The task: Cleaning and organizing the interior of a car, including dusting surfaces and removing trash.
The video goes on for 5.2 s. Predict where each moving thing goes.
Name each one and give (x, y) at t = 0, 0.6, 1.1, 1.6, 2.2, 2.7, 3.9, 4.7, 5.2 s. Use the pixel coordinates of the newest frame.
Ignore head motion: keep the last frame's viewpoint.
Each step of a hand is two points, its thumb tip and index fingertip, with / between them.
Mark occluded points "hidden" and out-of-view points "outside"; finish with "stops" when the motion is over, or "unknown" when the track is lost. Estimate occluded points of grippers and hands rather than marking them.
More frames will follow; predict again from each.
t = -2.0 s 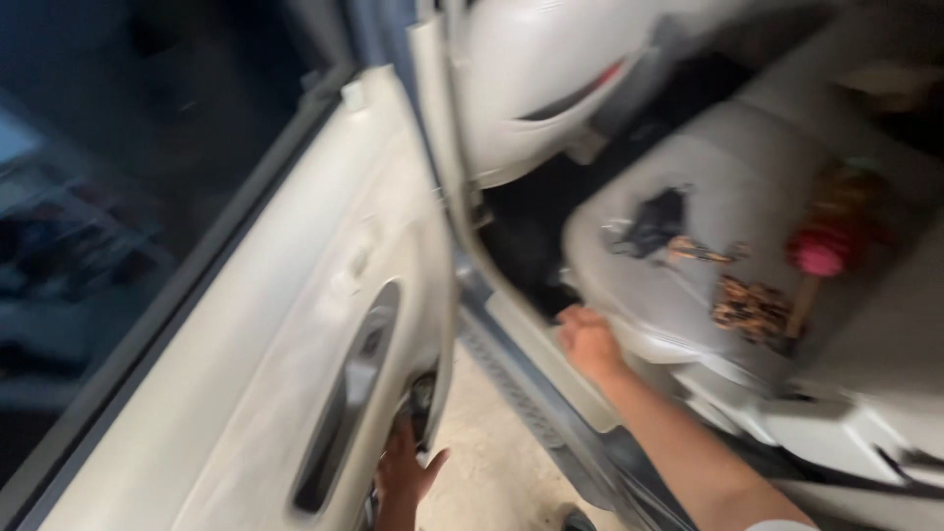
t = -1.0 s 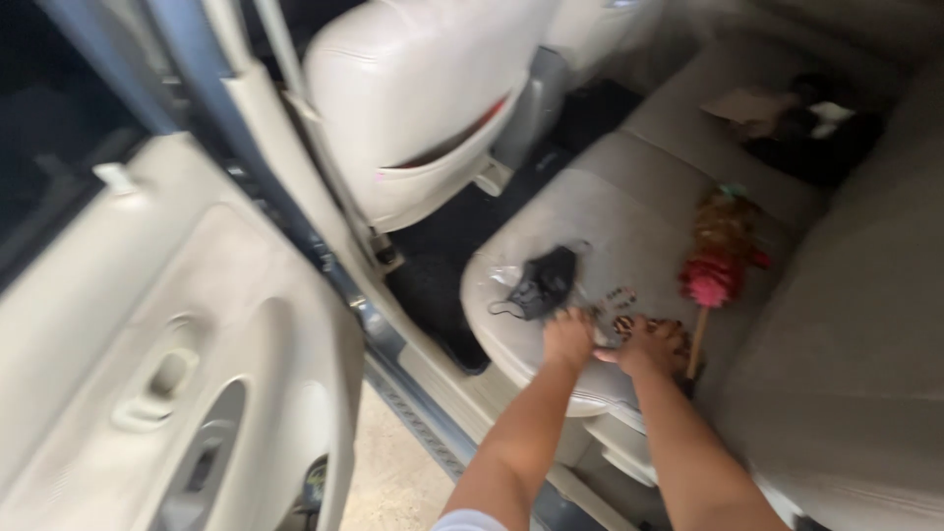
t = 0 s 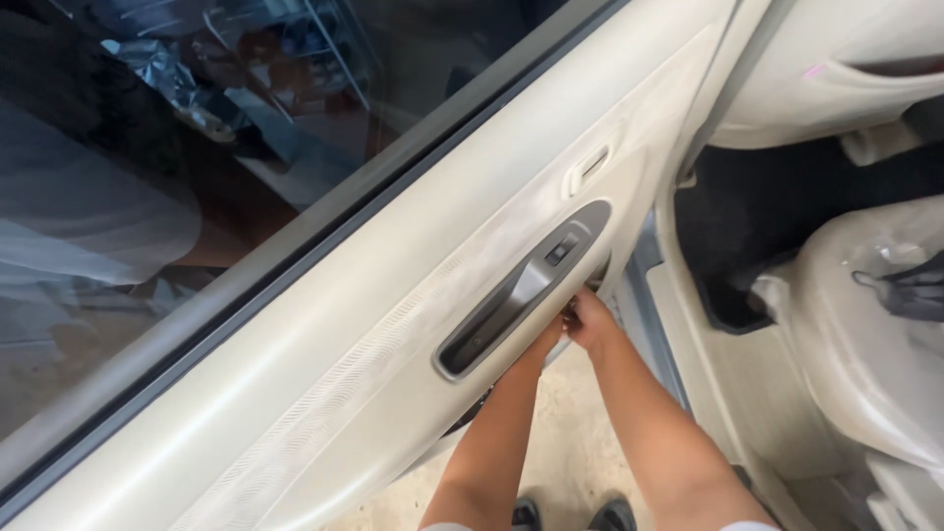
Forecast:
multicolored feather duster: outside outside outside outside outside (817, 243) (545, 430) outside outside
black face mask with clear plastic wrapper: (915, 288) (915, 288) (915, 288) (925, 313) (845, 302) (740, 264) (546, 326) outside outside
bundle of brown wooden beads: (572, 314) (543, 329) stops
left hand: (555, 308)/(554, 302) (559, 338)/(541, 314) (840, 315)/(837, 256) (901, 346)/(892, 262) (817, 317)/(803, 295) (746, 270)/(735, 263) (550, 316)/(563, 306) outside outside
right hand: (571, 280)/(568, 282) (715, 287)/(713, 287) (920, 420)/outside (932, 430)/outside (901, 377)/(892, 377) (781, 382)/(782, 378) (442, 458)/(434, 471) outside (354, 503)/(348, 506)

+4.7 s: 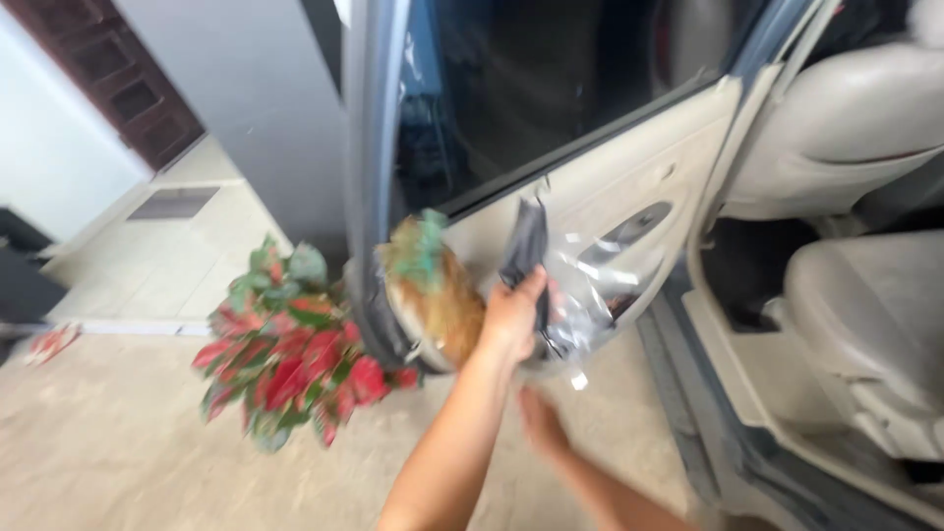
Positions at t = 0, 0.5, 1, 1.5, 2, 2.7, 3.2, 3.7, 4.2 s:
multicolored feather duster: (447, 313) (622, 239) (569, 128) (674, 125) outside (628, 169) (573, 218) outside hidden
black face mask with clear plastic wrapper: (543, 280) (292, 213) (415, 178) (445, 197) (425, 179) (460, 181) (406, 222) (367, 437) outside
gray rear car door: (553, 177) (553, 177) (588, 183) (590, 199) (597, 163) (611, 174) (577, 210) (575, 368) (735, 499)
left hand: (538, 275)/(544, 276) (311, 206)/(323, 216) (433, 172)/(438, 183) (459, 205)/(460, 225) (439, 195)/(444, 214) (477, 192)/(484, 201) (427, 229)/(433, 243) (399, 423)/(397, 451) outside
right hand: (526, 394)/(527, 390) (574, 320)/(564, 329) (522, 244)/(513, 254) (644, 118)/(621, 139) (743, 33)/(723, 55) (593, 232)/(587, 245) (538, 327)/(548, 327) outside outside

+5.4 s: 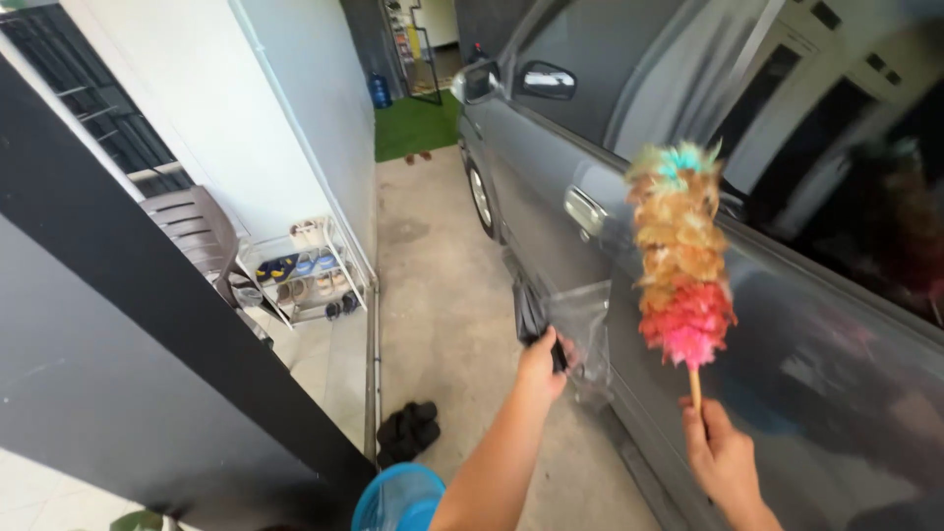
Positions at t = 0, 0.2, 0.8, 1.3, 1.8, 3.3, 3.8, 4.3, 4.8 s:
multicolored feather duster: (683, 280) (553, 243) (436, 251) (467, 249) (642, 106) (524, 151) (552, 190) (551, 223) (620, 181)
black face mask with clear plastic wrapper: (549, 327) (515, 305) (448, 360) (473, 414) hidden hidden hidden hidden hidden
gray front car door: (549, 155) (549, 155) (549, 155) (549, 155) (549, 155) (530, 153) (502, 197) stops
left hand: (550, 329)/(556, 338) (524, 307)/(526, 311) (458, 352)/(441, 366) (485, 320)/(475, 336) (618, 205)/(623, 207) (432, 204)/(443, 209) (547, 276)/(534, 272) (565, 258)/(554, 252) (562, 247)/(553, 234)
right hand: (688, 408)/(686, 399) (601, 331)/(597, 326) (480, 298)/(477, 304) (513, 295)/(508, 300) (662, 185)/(657, 184) (564, 208)/(558, 202) (598, 224)/(592, 220) (604, 221)/(601, 225) (596, 231)/(592, 235)

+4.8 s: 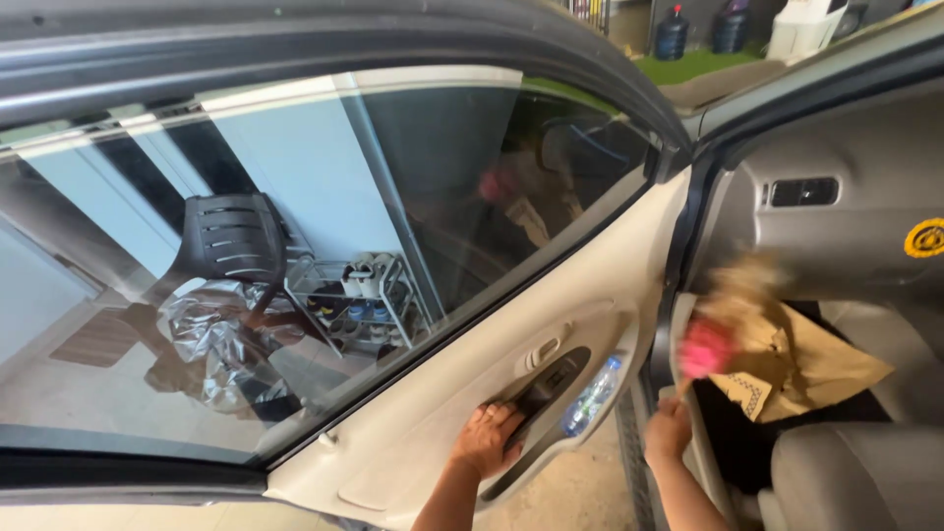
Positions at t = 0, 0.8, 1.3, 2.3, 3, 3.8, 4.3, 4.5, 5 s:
multicolored feather duster: (720, 327) (554, 426) (539, 521) (591, 460) (700, 409) (586, 432) (589, 448) (600, 409) (595, 413)
gray front car door: (465, 332) (467, 353) (426, 369) (448, 371) stops
clear water bottle with blue cap: (593, 395) (593, 395) (593, 395) (593, 395) (593, 390) (592, 383) (591, 380) (588, 365) (588, 373)
left hand: (523, 448)/(522, 414) (526, 398)/(536, 384) (510, 491)/(521, 454) (564, 486)/(572, 463) (608, 410)/(598, 400) (576, 401)/(570, 376) (582, 389)/(573, 366) (584, 375)/(577, 353) (582, 363)/(574, 341)
right hand: (638, 405)/(633, 406) (499, 493)/(487, 505) outside (627, 472)/(625, 471) (756, 439)/(751, 435) (604, 419)/(603, 426) (616, 423)/(616, 427) (627, 411)/(624, 414) (613, 423)/(615, 417)

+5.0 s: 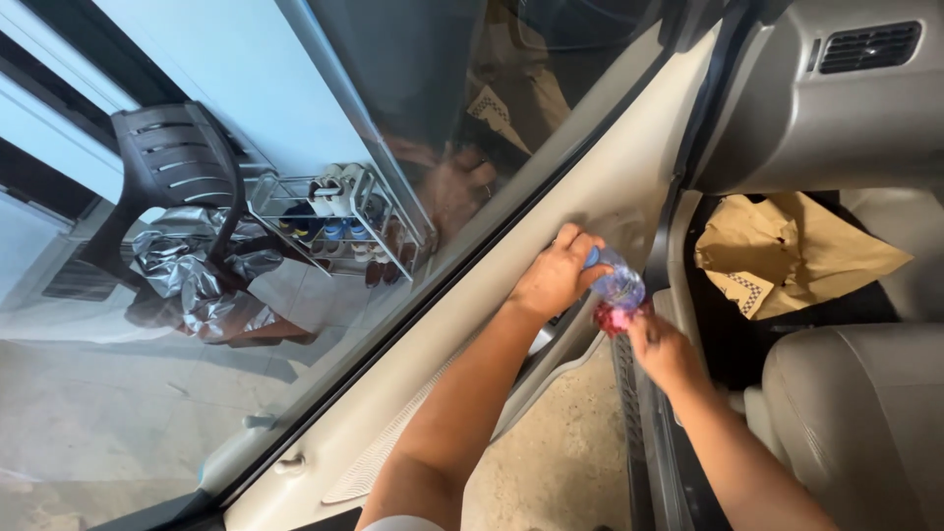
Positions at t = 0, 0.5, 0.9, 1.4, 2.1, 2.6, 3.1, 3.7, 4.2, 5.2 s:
multicolored feather duster: (615, 316) (573, 359) (630, 314) (621, 314) (514, 378) (509, 369) (458, 422) (491, 395) (464, 433) (634, 333)
clear water bottle with blue cap: (615, 280) (605, 280) (602, 280) (591, 283) (539, 287) (520, 291) (534, 314) (530, 305) (551, 304) (554, 307)
left hand: (608, 268)/(598, 242) (604, 264)/(591, 241) (598, 263)/(586, 241) (586, 263)/(573, 240) (534, 269)/(518, 241) (528, 270)/(510, 242) (536, 276)/(520, 248) (542, 279)/(524, 250) (540, 274)/(521, 245) (557, 278)/(530, 254)
right hand: (635, 326)/(638, 320) (593, 370)/(592, 364) (653, 321)/(652, 327) (648, 323)/(644, 319) (607, 333)/(606, 345) (544, 346)/(555, 342) (495, 422)/(495, 413) (522, 352)/(533, 360) (500, 400)/(511, 398) (682, 389)/(687, 393)

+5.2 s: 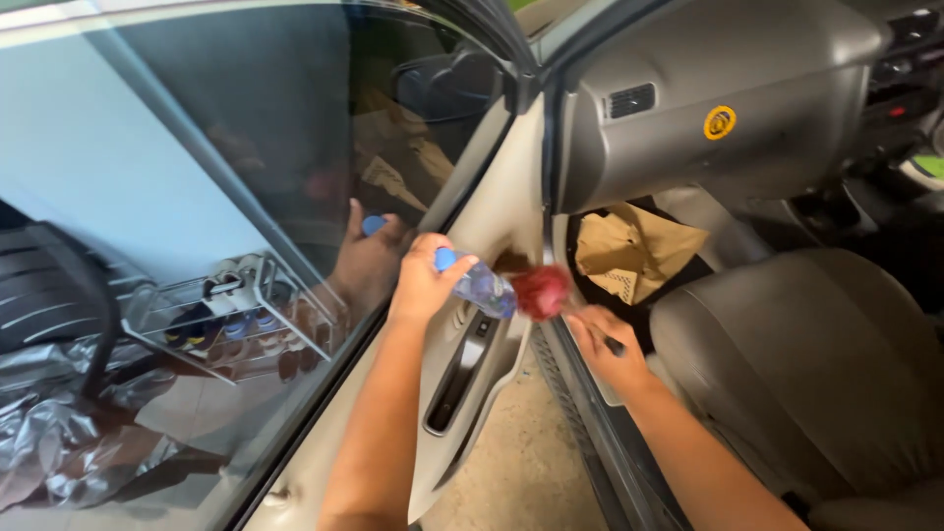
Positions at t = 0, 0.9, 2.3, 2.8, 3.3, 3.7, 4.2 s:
multicolored feather duster: (538, 291) (470, 366) (526, 363) (522, 358) (526, 356) (535, 320) (498, 409)
right hand: (580, 317)/(584, 318) (503, 341)/(511, 347) (540, 334)/(540, 337) (517, 374)/(519, 375) (543, 326)/(543, 330) (551, 308)/(553, 306) (517, 366)/(516, 372)

